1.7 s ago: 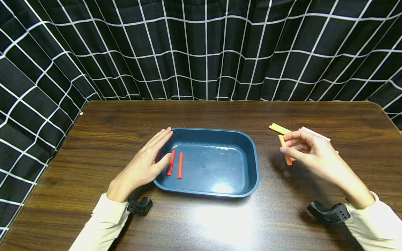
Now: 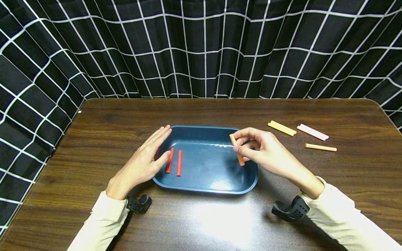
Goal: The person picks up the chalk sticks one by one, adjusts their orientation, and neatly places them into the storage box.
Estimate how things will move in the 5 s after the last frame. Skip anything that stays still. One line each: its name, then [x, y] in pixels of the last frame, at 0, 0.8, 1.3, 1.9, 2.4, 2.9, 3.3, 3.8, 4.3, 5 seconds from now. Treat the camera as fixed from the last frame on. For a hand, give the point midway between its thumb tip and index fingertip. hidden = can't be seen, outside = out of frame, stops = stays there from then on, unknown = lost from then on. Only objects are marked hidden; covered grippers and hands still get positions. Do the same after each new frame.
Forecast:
orange chalk stick: [237, 150] [215, 152] [204, 154] [195, 152] [191, 156] [191, 160] [183, 162] stops
right hand: [240, 143] [220, 145] [210, 145] [201, 144] [198, 148] [198, 151] [197, 150] [198, 149] [205, 150] [221, 149]

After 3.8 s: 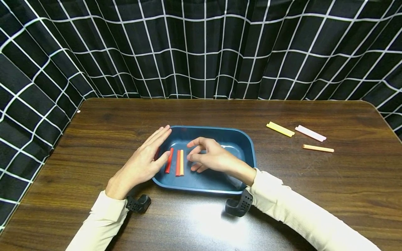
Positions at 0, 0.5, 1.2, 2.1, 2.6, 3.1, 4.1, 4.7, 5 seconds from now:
right hand: [198, 149] [204, 150] [221, 149] [251, 142] [266, 142] [283, 145] [307, 147] stops

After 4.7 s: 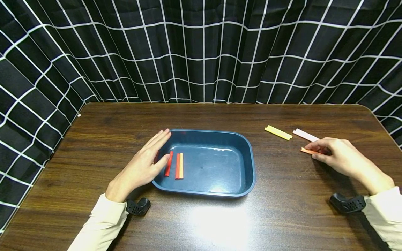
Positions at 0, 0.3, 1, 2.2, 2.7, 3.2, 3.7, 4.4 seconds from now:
orange chalk stick: [315, 153] [312, 154] [305, 154] [281, 149] [271, 146] [260, 146] [244, 149] [224, 152]
right hand: [308, 150] [305, 150] [298, 146] [279, 142] [271, 139] [260, 139] [246, 141] [229, 145]

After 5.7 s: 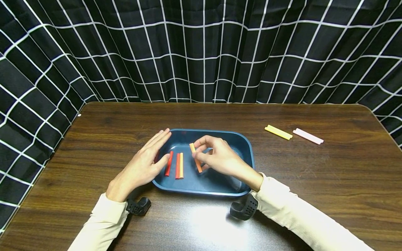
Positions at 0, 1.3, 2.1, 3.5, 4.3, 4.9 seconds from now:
orange chalk stick: [196, 158] [192, 163] [185, 165] stops
right hand: [203, 149] [200, 153] [198, 151] [223, 143] [248, 131] [266, 124]

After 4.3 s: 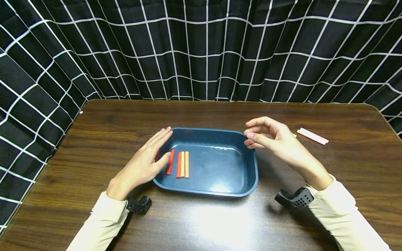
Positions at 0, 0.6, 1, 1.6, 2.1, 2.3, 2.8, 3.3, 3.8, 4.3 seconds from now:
yellow chalk stick: [295, 135] [295, 135] [295, 135] [295, 135] [287, 133] [287, 133] [288, 136] [289, 136] [288, 134] [284, 134]
right hand: [252, 130] [270, 124] [275, 126] [279, 131] [283, 132] [282, 133] [281, 136] [281, 133] [280, 131] [277, 131]

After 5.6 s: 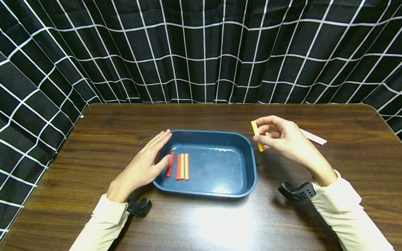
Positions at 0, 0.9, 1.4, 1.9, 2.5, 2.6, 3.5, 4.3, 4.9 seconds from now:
yellow chalk stick: [258, 136] [233, 146] [218, 151] [210, 155] [200, 158] [199, 158] [196, 163] [190, 166] [190, 166]
right hand: [258, 131] [236, 140] [223, 144] [215, 148] [206, 150] [205, 150] [205, 154] [206, 153] [217, 150]

